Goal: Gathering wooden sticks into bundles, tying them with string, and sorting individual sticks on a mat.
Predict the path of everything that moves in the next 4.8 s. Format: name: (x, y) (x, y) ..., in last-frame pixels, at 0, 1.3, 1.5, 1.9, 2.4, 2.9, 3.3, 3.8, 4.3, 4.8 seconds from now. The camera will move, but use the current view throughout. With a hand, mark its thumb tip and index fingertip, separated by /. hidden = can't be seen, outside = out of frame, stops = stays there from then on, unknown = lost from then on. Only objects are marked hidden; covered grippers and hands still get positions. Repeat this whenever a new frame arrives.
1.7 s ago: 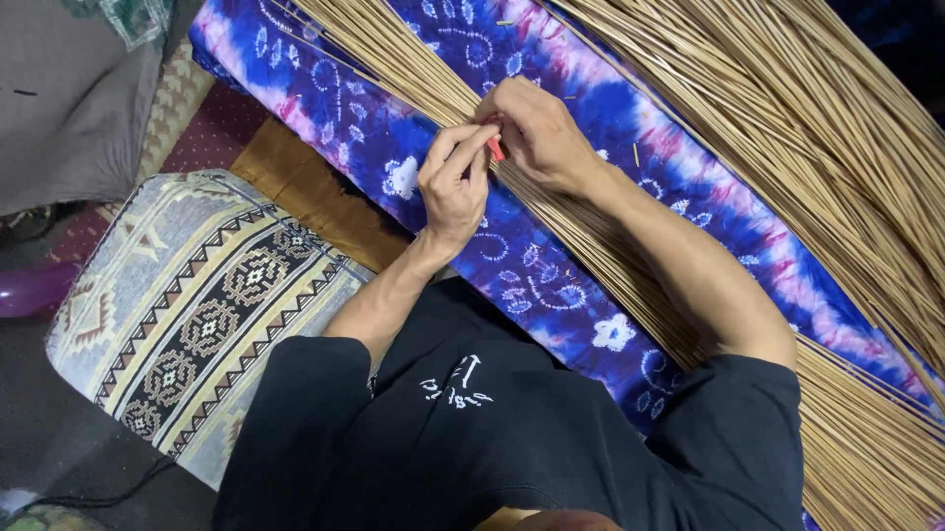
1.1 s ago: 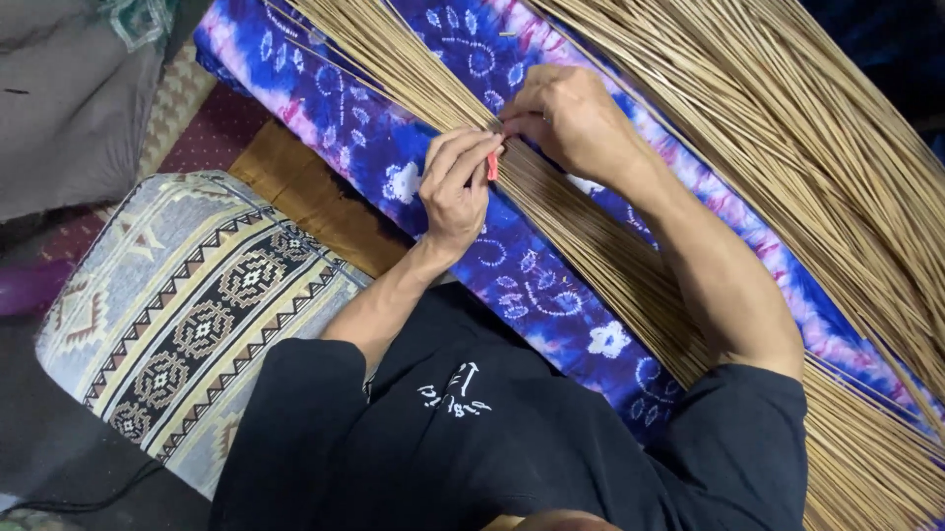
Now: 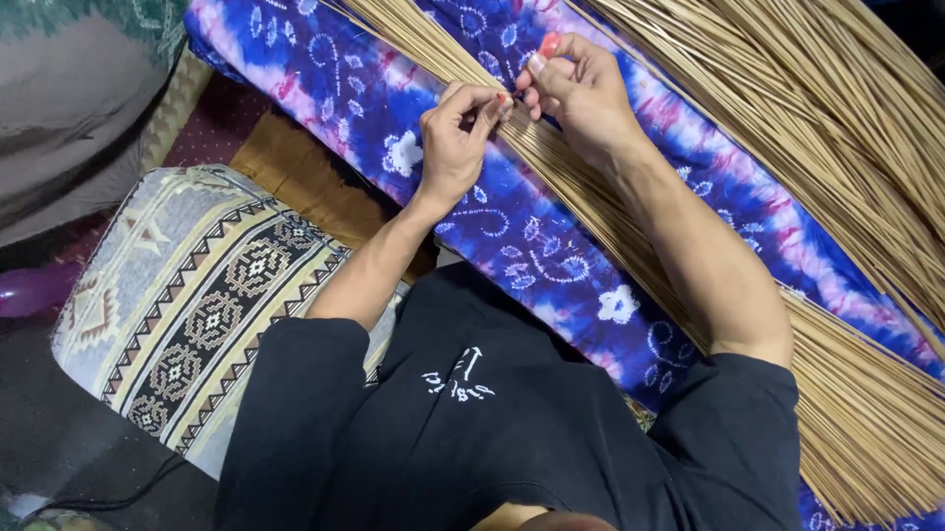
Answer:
red plastic string: (511, 97) (499, 104) (513, 112) (533, 107) (536, 87) (510, 75) (501, 72) (501, 78) (507, 77) (500, 60)
left hand: (510, 104)/(507, 100) (497, 117)/(499, 110) (508, 137)/(511, 126) (522, 138)/(531, 132) (527, 101)/(521, 80) (520, 104)/(522, 108) (518, 100)/(517, 105) (510, 96)/(502, 84) (514, 116)/(498, 98) (510, 104)/(513, 71)
right hand: (534, 61)/(538, 53) (525, 72)/(525, 67) (563, 37)/(562, 30) (559, 32)/(553, 44) (540, 88)/(541, 85) (520, 94)/(524, 67) (537, 99)/(530, 94) (520, 100)/(521, 96) stops

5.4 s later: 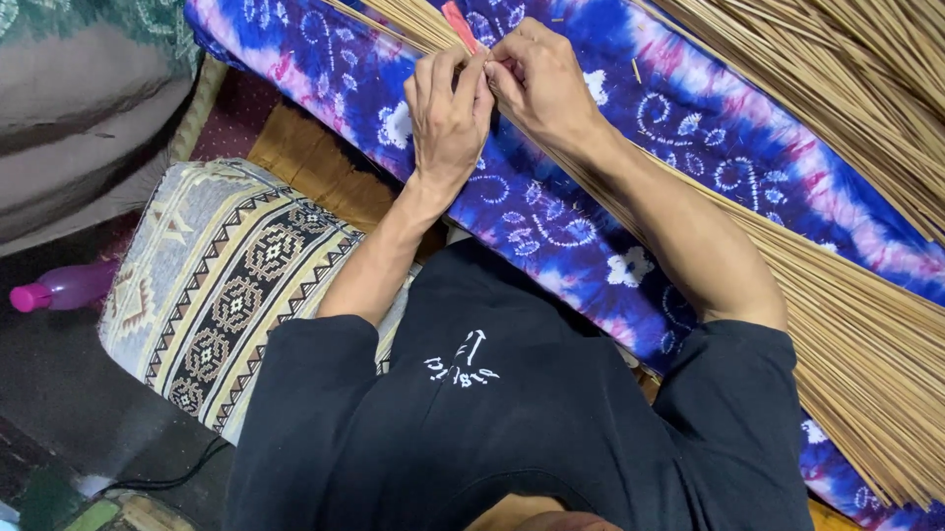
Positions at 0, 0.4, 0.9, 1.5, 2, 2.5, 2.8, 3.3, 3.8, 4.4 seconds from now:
bundle of thin wooden sticks: (605, 165) (605, 156) (603, 160) (592, 173) (588, 170) (590, 168) (589, 167) (589, 175) (590, 165) (598, 173)
red plastic string: (467, 37) (475, 48) (480, 50) (467, 59) (471, 58) (475, 55) (470, 54) (479, 65) (488, 63) (498, 80)
left hand: (485, 76)/(485, 51) (478, 74)/(482, 68) (471, 78)/(476, 83) (479, 90)/(478, 72) (471, 88)/(468, 74) (488, 80)/(483, 67) (479, 79)/(478, 71) (478, 91)/(477, 78) (488, 94)/(494, 77) (444, 98)/(468, 29)
right hand: (492, 67)/(495, 66) (487, 69)/(494, 69) (488, 73)/(488, 72) (494, 68)/(490, 73) (496, 66)/(487, 73) (494, 67)/(485, 71) (489, 67)/(491, 66) (491, 63)/(491, 59) (506, 38)/(505, 43) (504, 111)/(527, 47)

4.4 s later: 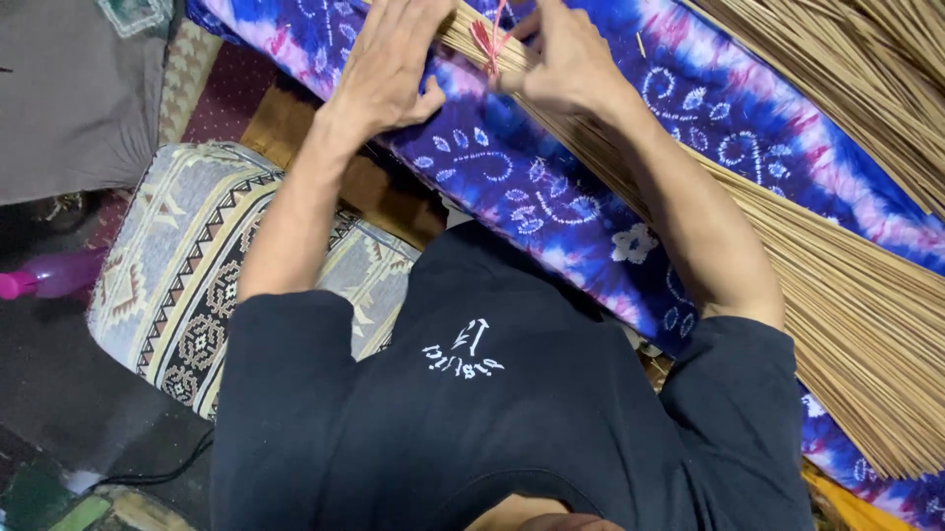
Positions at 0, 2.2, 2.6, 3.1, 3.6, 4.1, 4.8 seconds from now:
bundle of thin wooden sticks: (598, 145) (611, 155) (605, 151) (631, 163) (637, 171) (640, 179) (644, 200)
red plastic string: (490, 49) (477, 39) (497, 61) (521, 87) (536, 105) (533, 95) (548, 133)
left hand: (434, 72)/outside (460, 44)/(469, 10) (464, 31)/(456, 28) (450, 61)/(450, 26) (455, 48)/(463, 25) (546, 55)/(505, 60) (522, 65)/(508, 59)
right hand: (498, 83)/(519, 12) (458, 100)/(488, 12) (467, 83)/(481, 18) (524, 114)/(543, 64) (546, 128)/(558, 96) (540, 111)/(563, 89) (569, 142)/(588, 109)

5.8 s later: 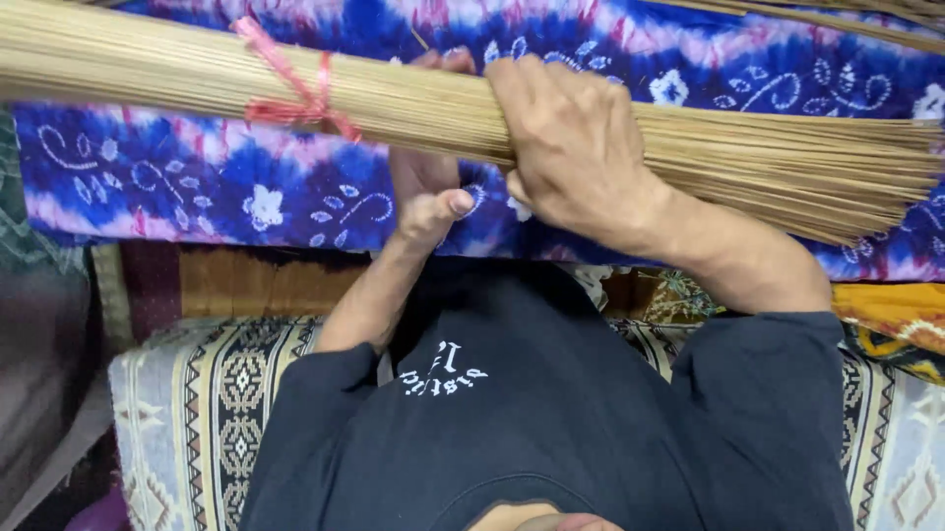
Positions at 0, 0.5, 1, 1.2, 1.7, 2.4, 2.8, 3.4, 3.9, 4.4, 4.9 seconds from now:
bundle of thin wooden sticks: (443, 112) (441, 89) (333, 52) (330, 55) outside outside (736, 21) (645, 37) (595, 46) (569, 47) (587, 13)
red plastic string: (303, 103) (260, 52) outside hidden hidden hidden hidden hidden hidden hidden hidden
left hand: (469, 199)/(420, 62) (444, 78)/(431, 49) (655, 210)/(679, 81) (640, 185)/(648, 99) (727, 113)/(745, 10) outside (658, 215)/outside (591, 158)/(584, 0) (561, 142)/(561, 19) (554, 172)/(558, 65) (533, 170)/(548, 99)
right hand: (519, 126)/(514, 94) (651, 136)/(687, 95) (626, 155)/(677, 58) (586, 139)/(649, 63) (642, 130)/(723, 47) (692, 118)/outside (593, 107)/(696, 3) (522, 96)/(629, 1) (498, 103)/(570, 17) (499, 98)/(576, 10) (501, 142)/(519, 56)

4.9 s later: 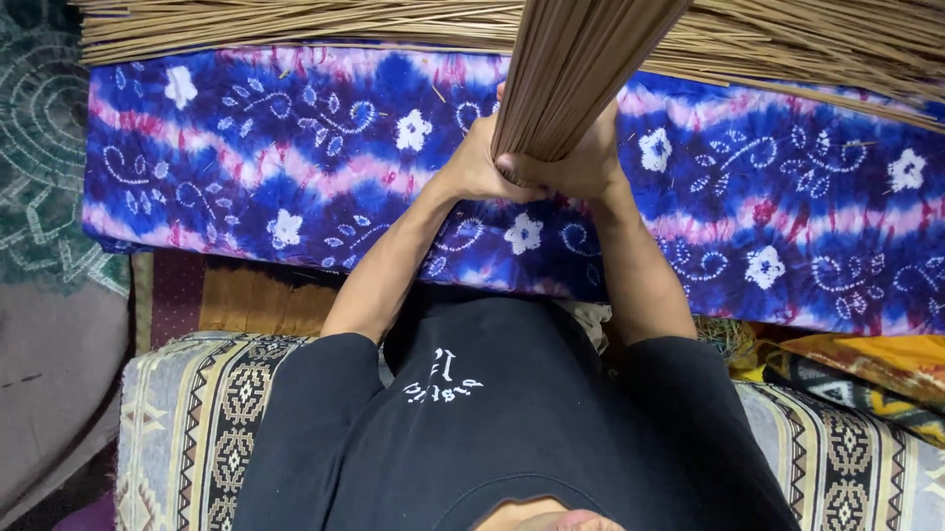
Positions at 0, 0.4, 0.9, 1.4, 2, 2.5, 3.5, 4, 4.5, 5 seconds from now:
bundle of thin wooden sticks: (576, 62) (596, 44) (565, 54) (570, 58) (575, 48) (559, 49) (577, 192) (580, 203) (587, 207) (559, 207)
left hand: (533, 195)/(546, 135) (540, 187)/(541, 137) (541, 191)/(539, 144) (562, 185)/outside (623, 142)/(630, 63) (665, 127)/(651, 39) (463, 167)/(487, 137) (490, 221)/(493, 169) (502, 242)/(496, 169) (445, 220)/(431, 161)
right hand: (502, 159)/(518, 88) (493, 172)/(534, 91) (493, 177)/(526, 99) (498, 201)/(527, 83) (528, 152)/(542, 97) (645, 164)/(701, 91) (698, 188)/(700, 188) (684, 245)/(686, 192) (621, 255)/(672, 194) (598, 251)/(630, 198)

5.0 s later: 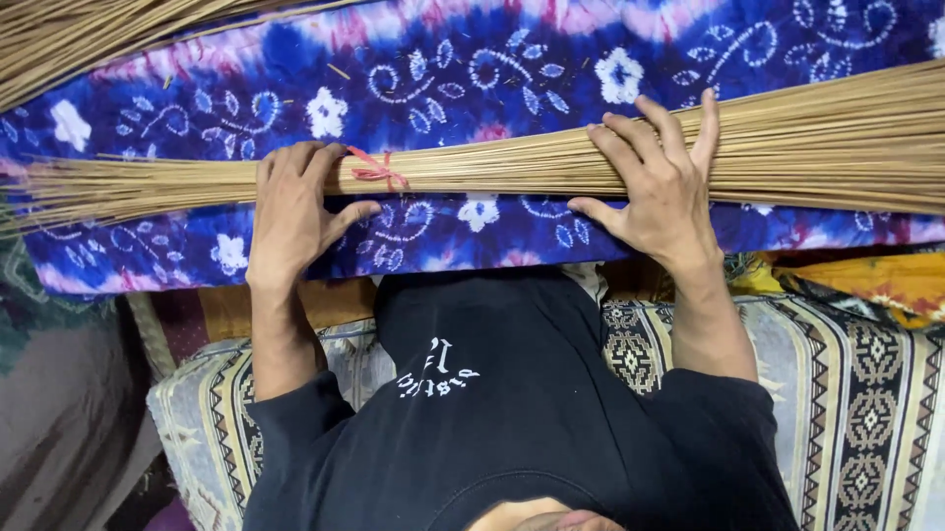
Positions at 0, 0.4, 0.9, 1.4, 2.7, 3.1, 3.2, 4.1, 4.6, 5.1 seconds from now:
bundle of thin wooden sticks: (502, 165) (483, 173) (521, 166) (579, 164) (610, 158) (705, 178) (745, 185) (781, 178) (776, 179) (783, 175)
red plastic string: (381, 173) (378, 181) (395, 174) (388, 139) stops
left hand: (381, 210)/(345, 148) (369, 204)/(341, 158) (434, 213)/(407, 125) (586, 297)/(620, 273) (641, 237)/(731, 162) (824, 212)/(879, 161) (874, 179)/(918, 151) (889, 176)/(907, 143) (904, 165)/(909, 145) (934, 161)/outside
right hand: (563, 202)/(591, 127) (562, 204)/(577, 129) (569, 203)/(620, 135) (748, 249)/(788, 252) unknown

